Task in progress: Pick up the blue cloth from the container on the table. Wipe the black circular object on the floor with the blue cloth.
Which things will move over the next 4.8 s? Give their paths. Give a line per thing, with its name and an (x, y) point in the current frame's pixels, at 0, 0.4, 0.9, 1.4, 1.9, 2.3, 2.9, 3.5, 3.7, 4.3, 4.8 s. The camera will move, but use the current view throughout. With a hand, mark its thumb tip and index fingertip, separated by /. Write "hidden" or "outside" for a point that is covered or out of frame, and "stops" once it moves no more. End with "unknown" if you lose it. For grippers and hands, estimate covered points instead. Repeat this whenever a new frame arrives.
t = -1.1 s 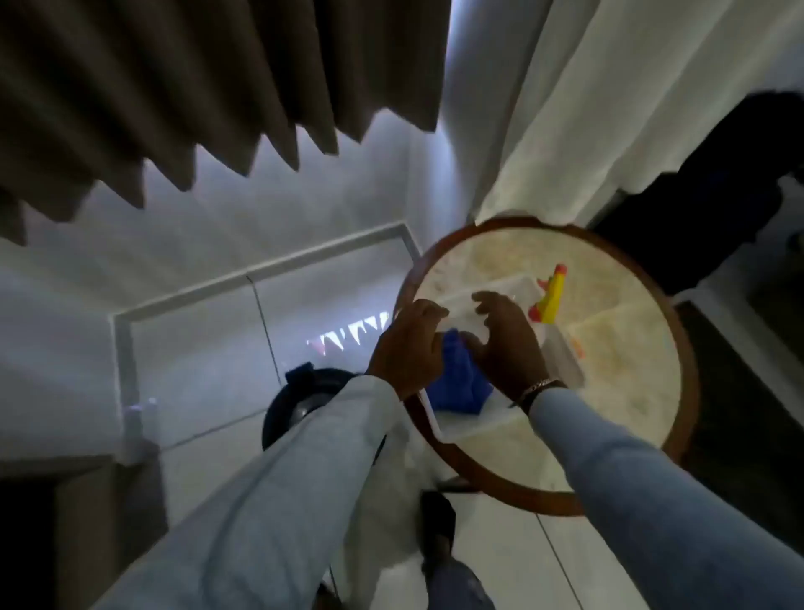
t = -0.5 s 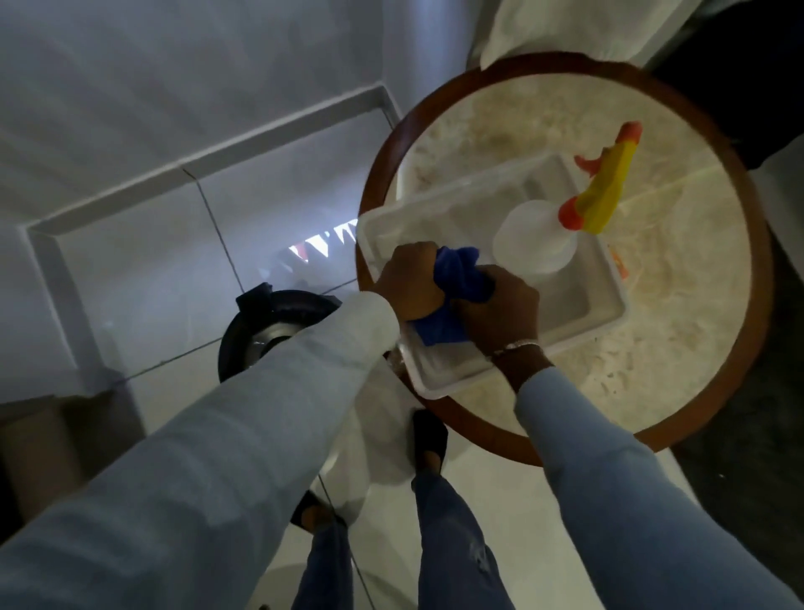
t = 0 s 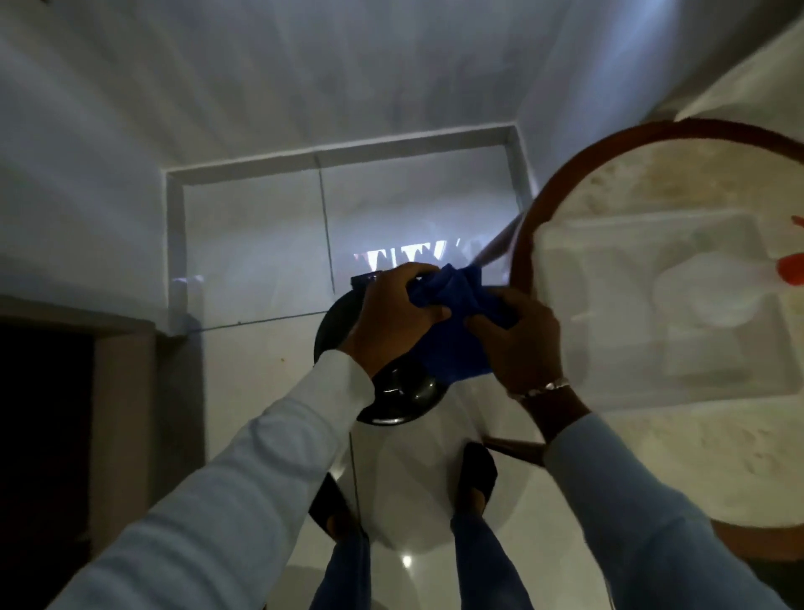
blue cloth: (455, 323) (407, 338) (404, 354) (399, 345) (379, 312) (399, 370) (378, 361) (376, 372) (357, 340) (355, 350) (381, 381)
left hand: (445, 307)/(439, 272) (385, 396)/(348, 327) (374, 401)/(351, 324) (374, 398)/(352, 323) (374, 396)/(351, 322) (374, 399)/(351, 323) (358, 380)/(342, 323) (396, 388)/(390, 357) (368, 338)/(357, 314) (368, 350)/(351, 329) (396, 391)/(389, 371)
right hand: (471, 316)/(475, 293) (417, 335)/(429, 323) (386, 366)/(392, 336) (383, 360)/(391, 332) (359, 323)/(365, 296) (377, 380)/(396, 357) (418, 321)/(414, 300) (408, 328)/(407, 305) stops

